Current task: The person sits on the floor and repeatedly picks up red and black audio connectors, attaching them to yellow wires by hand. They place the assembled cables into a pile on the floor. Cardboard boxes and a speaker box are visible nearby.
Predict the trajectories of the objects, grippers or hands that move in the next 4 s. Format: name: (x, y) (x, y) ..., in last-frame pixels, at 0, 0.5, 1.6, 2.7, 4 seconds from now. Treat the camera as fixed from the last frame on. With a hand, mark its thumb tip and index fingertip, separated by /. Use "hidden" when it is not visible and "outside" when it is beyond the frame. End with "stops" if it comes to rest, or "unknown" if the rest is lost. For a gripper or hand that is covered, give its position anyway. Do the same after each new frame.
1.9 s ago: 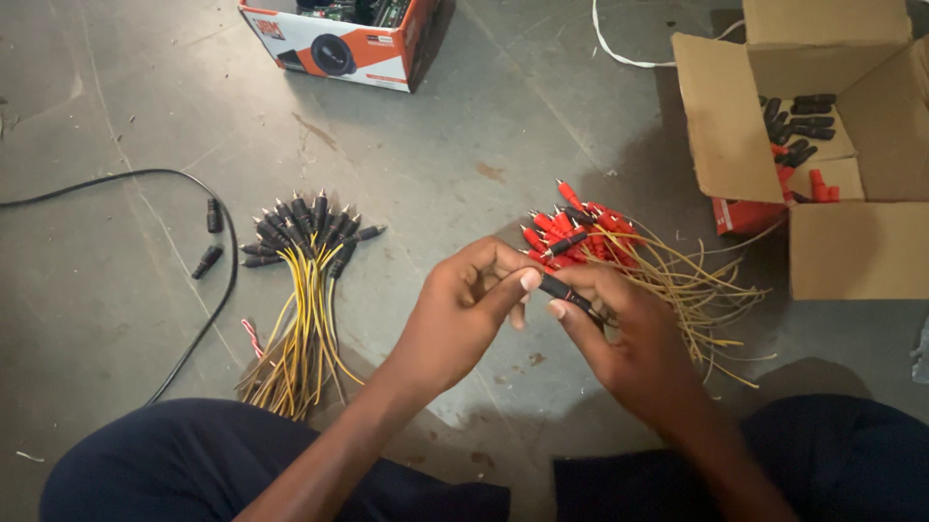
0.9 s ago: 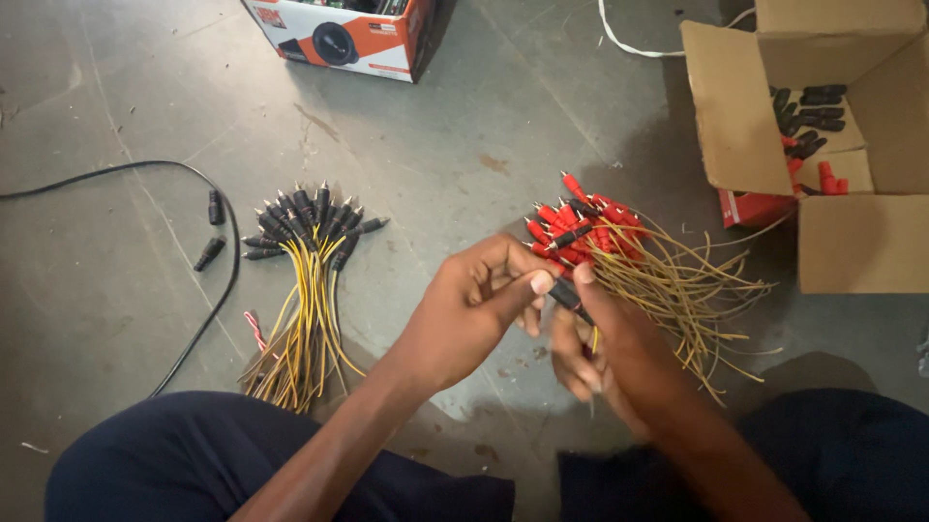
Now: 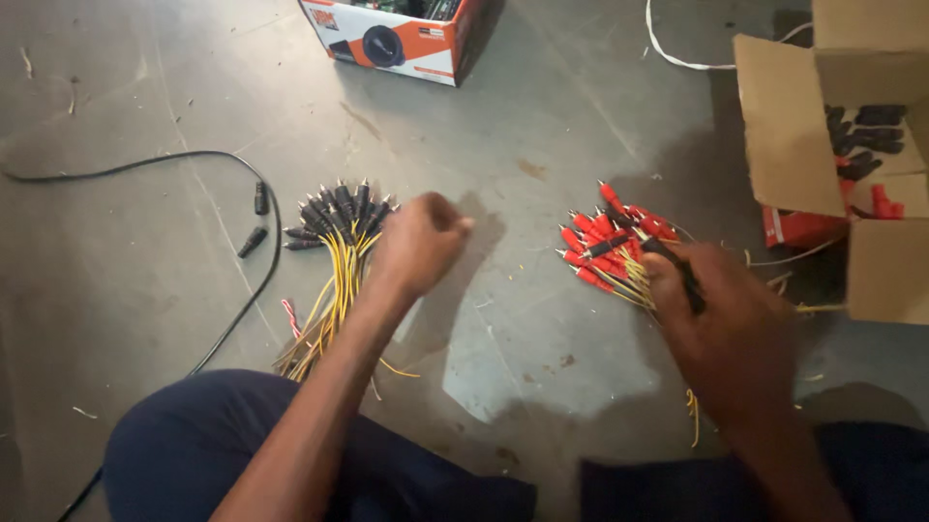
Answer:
black audio connector with yellow wire: hidden (585, 301) (574, 285) (617, 321) (603, 306)
left hand: (465, 221)/(451, 222) (400, 217)/(395, 211) (566, 305)/(575, 261) (580, 325)/(590, 305) (565, 267)/(537, 323)
right hand: (650, 266)/(667, 253) (607, 286)/(616, 253) (593, 299)/(579, 296) (640, 297)/(612, 347) (586, 321)/(595, 287)

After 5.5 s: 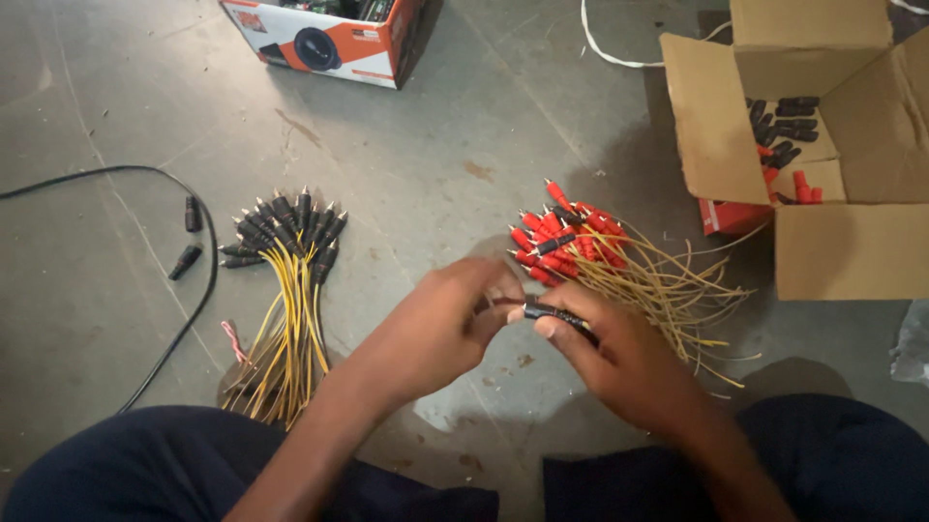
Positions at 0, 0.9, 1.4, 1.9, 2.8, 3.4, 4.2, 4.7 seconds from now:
black audio connector with yellow wire: (559, 316) (612, 231) (532, 209) stops
black audio connector with yellow wire: hidden (539, 301) (529, 297) (553, 291) (540, 288) (548, 290) (569, 306) (551, 294)
left hand: (513, 316)/(511, 302) (323, 241)/(292, 240) (296, 243)/(280, 238) (352, 237)/(325, 226) (511, 295)/(521, 264) (508, 299)/(524, 278) (539, 311)/(533, 291) (527, 293)/(538, 279)
right hand: (542, 330)/(535, 321) (604, 242)/(626, 221) (532, 317)/(534, 287) (526, 285)/(536, 271) (560, 281)/(537, 278) (559, 278)/(547, 310) (586, 283)/(560, 321) (560, 295)/(546, 305)

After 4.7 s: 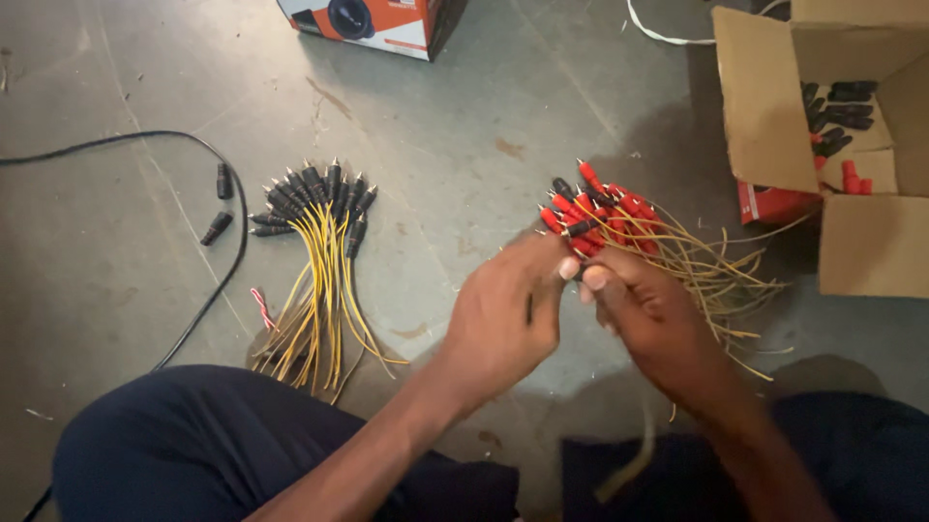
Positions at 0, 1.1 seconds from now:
left hand: (560, 270)/(572, 256) (540, 237)/(536, 289)
right hand: (590, 275)/(572, 286) (573, 291)/(581, 255)

